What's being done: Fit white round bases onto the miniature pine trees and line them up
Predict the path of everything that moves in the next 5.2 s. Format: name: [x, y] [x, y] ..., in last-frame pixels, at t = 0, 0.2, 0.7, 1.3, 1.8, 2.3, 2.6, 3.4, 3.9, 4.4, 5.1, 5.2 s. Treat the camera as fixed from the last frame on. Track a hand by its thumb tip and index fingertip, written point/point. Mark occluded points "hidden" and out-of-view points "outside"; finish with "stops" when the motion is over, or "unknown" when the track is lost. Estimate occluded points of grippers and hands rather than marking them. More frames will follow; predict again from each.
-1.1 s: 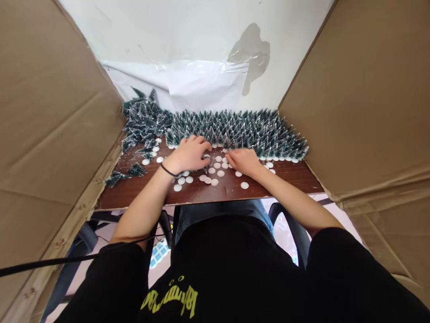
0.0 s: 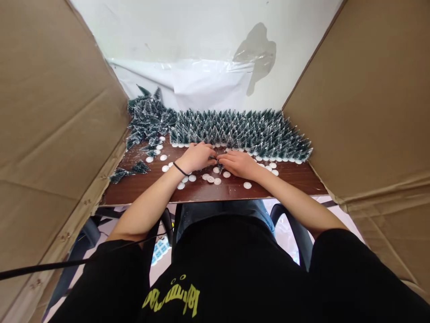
miniature snowy pine tree: [218, 159] [218, 159] [230, 149] [228, 150] [227, 147] [225, 149] stops
right hand: [223, 164]/[217, 164] [225, 163]/[216, 159] [229, 150]/[227, 148] [229, 148]/[226, 145] [227, 144]/[225, 145] [226, 145]/[223, 146] [226, 145]/[223, 146] [227, 146]/[224, 146] [226, 147]/[224, 148] [226, 146]/[222, 148] stops

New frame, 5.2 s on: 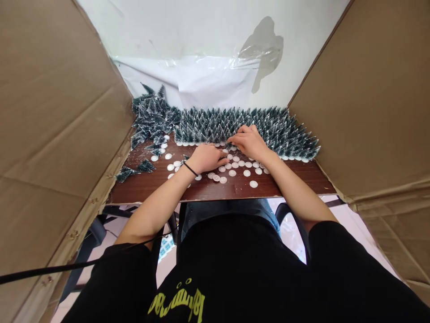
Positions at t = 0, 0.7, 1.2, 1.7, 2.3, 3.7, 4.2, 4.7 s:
left hand: [228, 161]/[223, 158] [228, 160]/[223, 159] [228, 160]/[224, 157] [231, 161]/[227, 156] [230, 162]/[228, 155] [228, 155]/[236, 148] [212, 156]/[227, 153] [228, 163]/[232, 161]
right hand: [232, 141]/[225, 144] [232, 143]/[224, 145] [231, 144]/[224, 146] [231, 140]/[224, 135] [235, 149]/[235, 151] [238, 136]/[234, 136] [238, 137]/[234, 133] [236, 144]/[232, 140]

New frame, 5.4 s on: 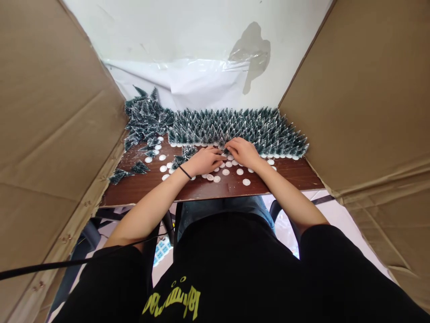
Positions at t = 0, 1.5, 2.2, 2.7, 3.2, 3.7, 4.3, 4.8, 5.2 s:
miniature snowy pine tree: [226, 150] [221, 149] [221, 145] [221, 149] [217, 149] [216, 147] [217, 145] stops
left hand: [222, 162]/[226, 160] [221, 159]/[222, 162] [216, 150]/[218, 148] [217, 153]/[221, 145] [211, 150]/[210, 154] [213, 152]/[210, 158] [214, 153]/[212, 157] [216, 154]/[214, 157] [206, 147]/[202, 147]
right hand: [229, 148]/[224, 149] [223, 152]/[219, 155] [225, 149]/[222, 147] [226, 147]/[220, 145] [226, 156]/[218, 157] [225, 156]/[216, 156] [226, 156]/[216, 152] stops

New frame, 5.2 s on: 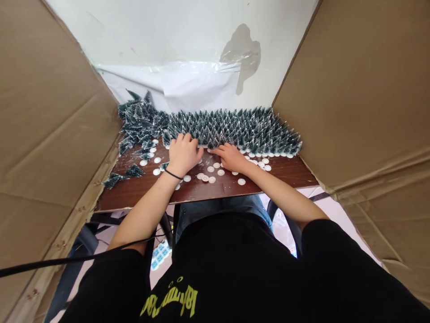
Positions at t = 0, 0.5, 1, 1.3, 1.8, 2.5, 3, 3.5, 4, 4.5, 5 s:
miniature snowy pine tree: hidden hidden hidden [198, 142] [210, 148] [211, 146] [223, 142] [228, 142] [232, 146] [227, 149] [227, 150]
left hand: [200, 149]/[197, 149] [190, 153]/[194, 150] [187, 151]/[194, 153] [195, 139]/[200, 143] [206, 143]/[211, 146] [212, 150]/[216, 140] [217, 157]/[221, 148] [217, 158]/[209, 164] [224, 169]/[226, 162] stops
right hand: [221, 156]/[209, 152] [221, 156]/[210, 154] [219, 156]/[211, 155] [218, 156]/[211, 156] [211, 154]/[210, 144] [215, 147]/[215, 144] [226, 134]/[221, 138] [224, 137]/[225, 138] [232, 144]/[230, 146] [229, 148]/[228, 152] [228, 148]/[228, 152]

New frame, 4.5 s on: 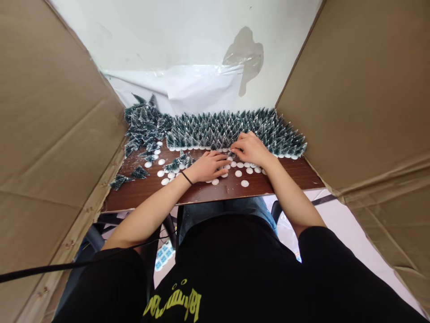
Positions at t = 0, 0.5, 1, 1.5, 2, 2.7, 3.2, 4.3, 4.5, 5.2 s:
miniature snowy pine tree: [230, 151] [230, 151] [229, 151] [233, 146] [239, 145] hidden hidden hidden hidden hidden
miniature snowy pine tree: hidden hidden hidden hidden hidden [209, 167] [211, 164] [216, 150] [216, 151] [214, 156]
left hand: [228, 171]/[231, 164] [228, 171]/[232, 163] [228, 171]/[231, 164] [228, 171]/[232, 164] [228, 169]/[230, 164] [206, 155]/[207, 155] [204, 164]/[204, 166] [213, 160]/[207, 157] [202, 162]/[198, 162] [207, 161]/[205, 162]
right hand: [232, 149]/[231, 153] [231, 150]/[231, 153] [230, 153]/[230, 156] [238, 146]/[234, 151] [245, 145]/[245, 153] [230, 146]/[229, 148] [217, 162]/[218, 164] [223, 146]/[218, 147] [223, 147]/[219, 149] [219, 153]/[215, 154]

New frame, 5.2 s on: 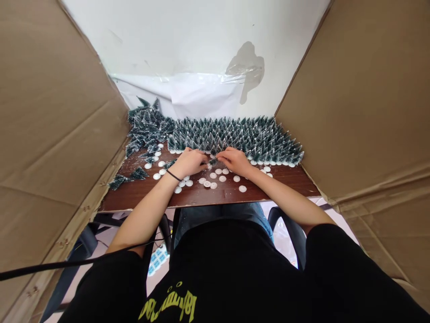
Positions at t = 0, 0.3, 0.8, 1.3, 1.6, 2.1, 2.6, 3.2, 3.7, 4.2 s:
miniature snowy pine tree: [213, 161] [213, 161] [211, 161] [209, 161] [207, 161] [210, 159] [207, 158] [206, 155] stops
right hand: [218, 158]/[214, 159] [218, 158]/[214, 158] [215, 158]/[210, 159] [215, 162]/[205, 158] [214, 163]/[204, 157] [212, 170]/[214, 171] [211, 170]/[209, 165] [210, 170]/[208, 162] [210, 168]/[208, 160] [211, 166]/[210, 159]

